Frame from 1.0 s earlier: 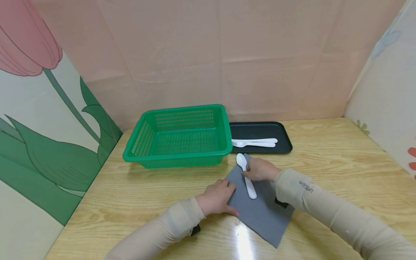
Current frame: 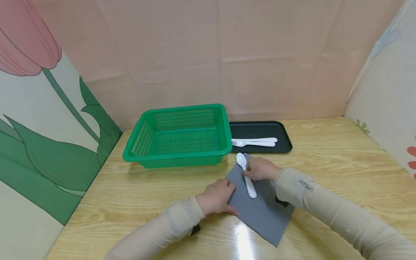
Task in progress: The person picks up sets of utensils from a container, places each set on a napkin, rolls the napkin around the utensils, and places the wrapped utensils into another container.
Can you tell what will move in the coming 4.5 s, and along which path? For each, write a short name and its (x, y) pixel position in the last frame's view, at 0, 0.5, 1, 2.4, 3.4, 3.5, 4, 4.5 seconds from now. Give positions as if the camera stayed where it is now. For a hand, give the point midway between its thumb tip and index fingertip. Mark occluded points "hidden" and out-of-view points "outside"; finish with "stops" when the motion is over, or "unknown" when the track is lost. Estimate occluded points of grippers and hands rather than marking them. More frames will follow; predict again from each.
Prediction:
right hand: (254, 176) (255, 175) (257, 170) (262, 160) (266, 153) (266, 151) (268, 146) (268, 143)

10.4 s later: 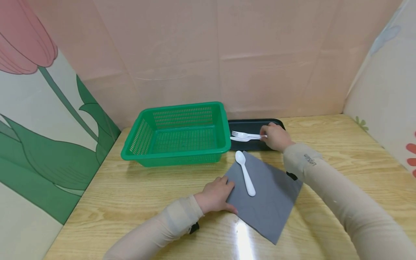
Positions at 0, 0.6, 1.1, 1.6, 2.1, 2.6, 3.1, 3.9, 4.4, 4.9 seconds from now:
white plastic fork: (253, 136) (252, 137) (253, 137) (253, 138) (254, 139) (253, 141) (254, 143) (254, 147) (255, 148) (256, 151)
right hand: (269, 138) (269, 140) (270, 140) (271, 141) (271, 143) (271, 145) (270, 149) (270, 152) (270, 154) (270, 157)

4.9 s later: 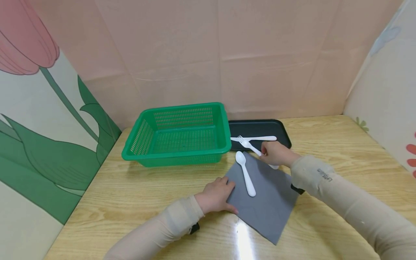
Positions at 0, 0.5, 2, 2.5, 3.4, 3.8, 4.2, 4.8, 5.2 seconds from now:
white plastic fork: (256, 151) (257, 153) (258, 161) (258, 163) (257, 167) (256, 168) (256, 169) stops
right hand: (270, 157) (270, 159) (268, 166) (267, 169) (265, 173) (265, 174) (264, 175) stops

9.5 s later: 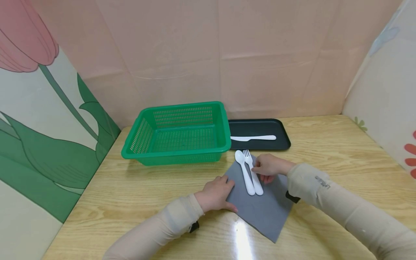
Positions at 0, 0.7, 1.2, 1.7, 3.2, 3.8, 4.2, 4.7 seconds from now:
right hand: (262, 172) (265, 164) (267, 159) (271, 150) (275, 137) (272, 137) stops

